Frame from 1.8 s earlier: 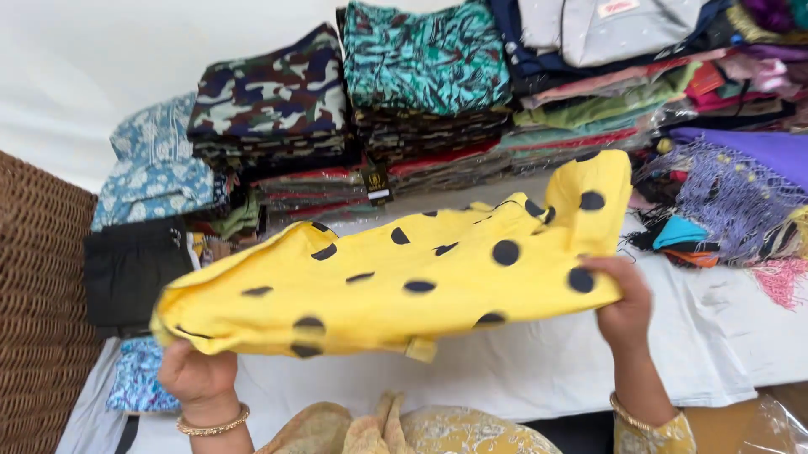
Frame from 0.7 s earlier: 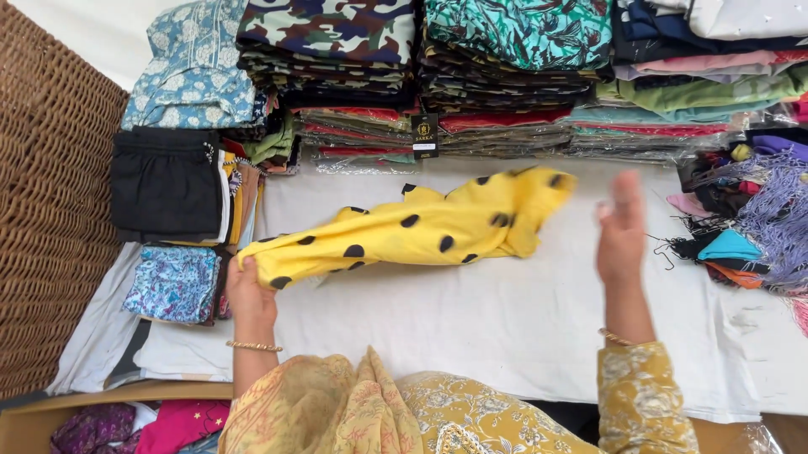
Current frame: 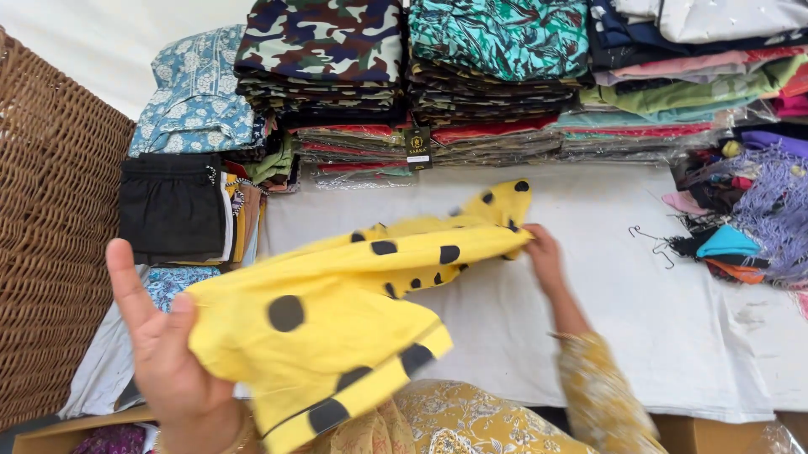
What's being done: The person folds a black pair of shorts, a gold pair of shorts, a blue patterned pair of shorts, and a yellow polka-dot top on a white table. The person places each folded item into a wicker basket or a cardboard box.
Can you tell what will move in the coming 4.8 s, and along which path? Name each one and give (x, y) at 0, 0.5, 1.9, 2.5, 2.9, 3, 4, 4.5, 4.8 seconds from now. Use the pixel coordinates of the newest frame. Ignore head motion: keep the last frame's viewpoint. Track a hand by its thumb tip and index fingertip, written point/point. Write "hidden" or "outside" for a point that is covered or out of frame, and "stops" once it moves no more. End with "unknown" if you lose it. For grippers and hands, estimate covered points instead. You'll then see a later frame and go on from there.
yellow polka-dot top: (366, 284) (442, 277) (426, 282) (417, 274) (418, 270) (421, 261) (408, 261) (408, 294) (405, 288)
left hand: (182, 306)/(121, 248) (299, 273)/(305, 263) (267, 253)/(260, 240) (252, 249)/(256, 232) (222, 259)/(226, 245) (206, 247)/(210, 231) (237, 345)/(254, 341) (278, 404)/(286, 409) (275, 348)/(278, 343)
right hand: (525, 241)/(520, 230) (546, 249)/(547, 237) (550, 299)/(549, 291) (504, 298)/(497, 280) (623, 258)/(608, 238) (642, 233)/(635, 217) (592, 327)/(575, 318) (535, 388)/(529, 391) (540, 280)/(535, 274)

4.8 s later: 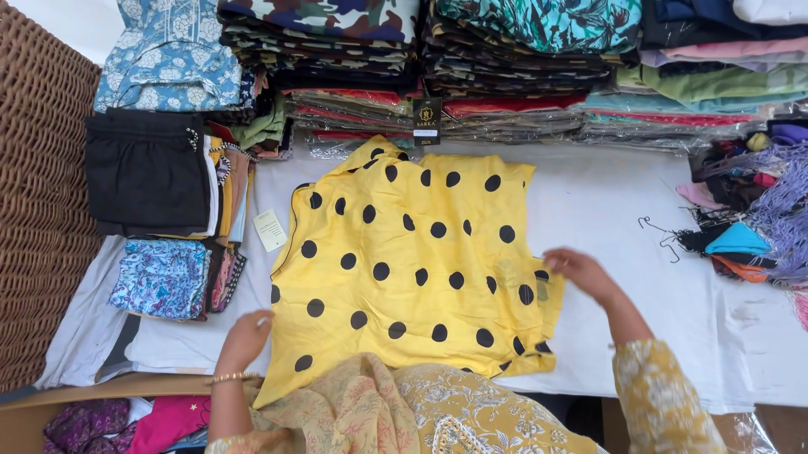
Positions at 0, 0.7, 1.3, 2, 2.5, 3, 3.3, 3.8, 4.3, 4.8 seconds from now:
yellow polka-dot top: (407, 265) (400, 270) (427, 230) (418, 243) (427, 241) (433, 243) (437, 247) stops
left hand: (270, 321)/(272, 315) (344, 193)/(327, 171) (331, 206)/(307, 178) (297, 311)/(293, 318) (309, 321)/(295, 321) (315, 322)/(302, 323) (318, 328)/(315, 322) (304, 346)/(297, 346) (273, 307)/(238, 300) (175, 317)/(193, 299)
right hand: (549, 264)/(543, 258) (442, 256)/(443, 233) (565, 218)/(587, 206) (573, 233)/(574, 223) (577, 265)/(592, 259) (573, 298)/(595, 295) (583, 323)/(590, 328) (606, 342)/(611, 337) (574, 302)/(593, 279) (590, 311)/(609, 286)

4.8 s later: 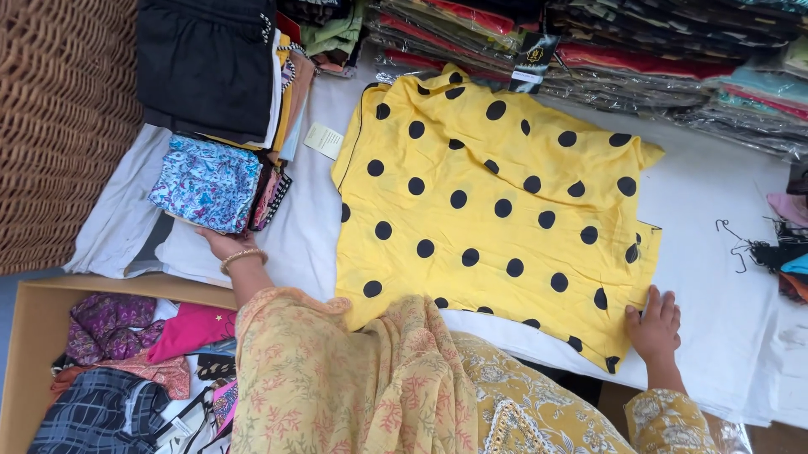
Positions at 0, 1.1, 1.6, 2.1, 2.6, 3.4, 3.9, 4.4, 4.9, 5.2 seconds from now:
yellow polka-dot top: (492, 214) (488, 217) (489, 216) (486, 213) (477, 214) (470, 211) (496, 221) (492, 198) (500, 201) (494, 195)
left hand: (195, 231)/(214, 214) (342, 234)/(339, 236) (333, 228)/(327, 232) (335, 231)/(326, 234) (336, 235)/(325, 237) (332, 246)/(319, 241) (343, 302)/(350, 303) (314, 217)/(325, 215) (349, 247)/(343, 226) (351, 229)/(347, 226)
right hand: (628, 307)/(655, 286) (616, 266)/(624, 253) (651, 268)/(671, 256) (628, 219)/(637, 219) (704, 241)/(705, 218) (660, 299)/(665, 299) (636, 353)/(630, 353) (661, 291)/(652, 290) (630, 310)/(650, 307) (638, 295)/(639, 297)

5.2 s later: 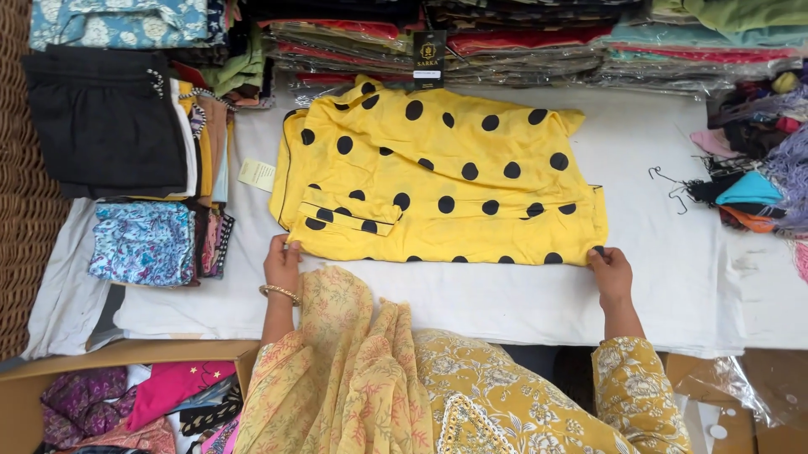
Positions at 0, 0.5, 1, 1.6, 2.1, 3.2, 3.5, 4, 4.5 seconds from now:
yellow polka-dot top: (432, 180) (431, 187) (434, 191) (434, 191) (434, 191) (425, 196) (435, 200) (434, 188) (434, 189)
left hand: (300, 241)/(297, 239) (291, 251)/(285, 253) (352, 266)/(355, 255) (378, 241)/(373, 210) (360, 245)/(351, 217) (366, 132)/(350, 109) (351, 131)/(348, 126) (350, 99)/(352, 97) (345, 107)/(342, 103)
right hand: (591, 249)/(594, 251) (599, 264)/(604, 265) (560, 257)/(564, 247) (514, 255)/(519, 229) (525, 250)/(537, 225) (510, 169)/(529, 125) (665, 141)/(688, 110) (567, 127)/(593, 100) (607, 96)/(617, 88)

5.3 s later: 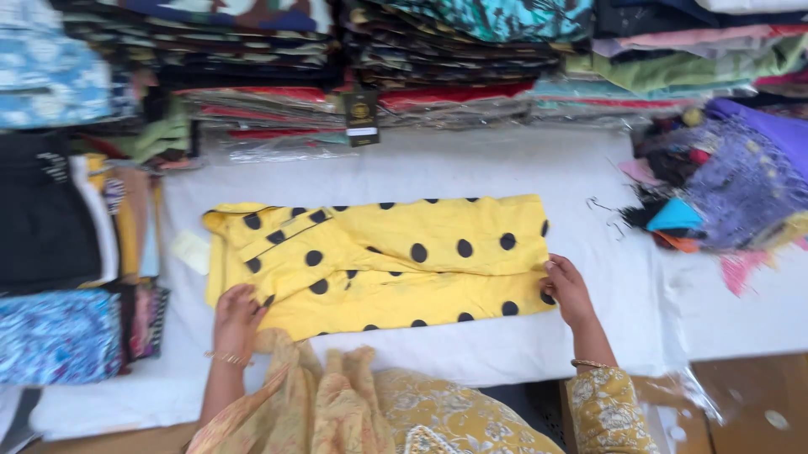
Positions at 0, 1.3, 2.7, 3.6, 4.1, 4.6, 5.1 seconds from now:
yellow polka-dot top: (381, 265) (389, 219) (398, 260) (384, 266) (388, 262) (403, 254) (397, 253)
left hand: (244, 297)/(241, 287) (210, 124)/(201, 115) (275, 313)/(278, 307) (254, 220)/(259, 208) (387, 260)/(400, 242) (491, 205)/(515, 190) (490, 198)/(515, 174)
right hand: (547, 265)/(542, 259) (563, 133)/(564, 128) (539, 246)/(552, 232) (536, 210)/(542, 206) (545, 247)/(544, 232) (579, 196)/(578, 186) (498, 221)/(496, 210)

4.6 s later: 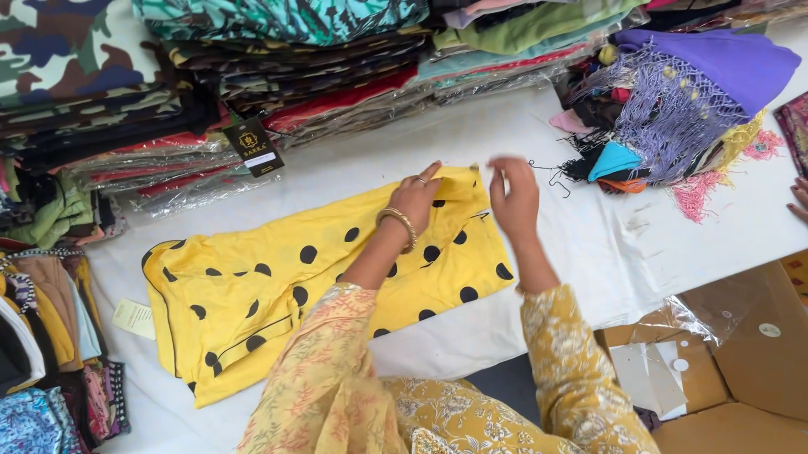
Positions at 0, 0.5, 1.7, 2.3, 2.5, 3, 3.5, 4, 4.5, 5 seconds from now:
yellow polka-dot top: (331, 277) (333, 274) (335, 275) (331, 279) (331, 279) (331, 279) (329, 275) (307, 267) (291, 274) (279, 275)
left hand: (419, 202)/(440, 180) (412, 196)/(433, 165) (427, 268)/(466, 245) (296, 339)/(292, 309) (301, 364)/(297, 337) (268, 382)/(271, 367) (207, 336)/(205, 322) (239, 270)/(229, 259) (223, 277)/(224, 257) (198, 309)/(201, 298)
right hand: (497, 175)/(493, 166) (437, 214)/(433, 203) (469, 205)/(472, 183) (456, 244)/(450, 224) (462, 239)/(452, 224) (392, 282)/(384, 260) (266, 301)/(251, 291) (243, 210)/(244, 201) (239, 222)/(236, 213) (240, 299)/(230, 284)

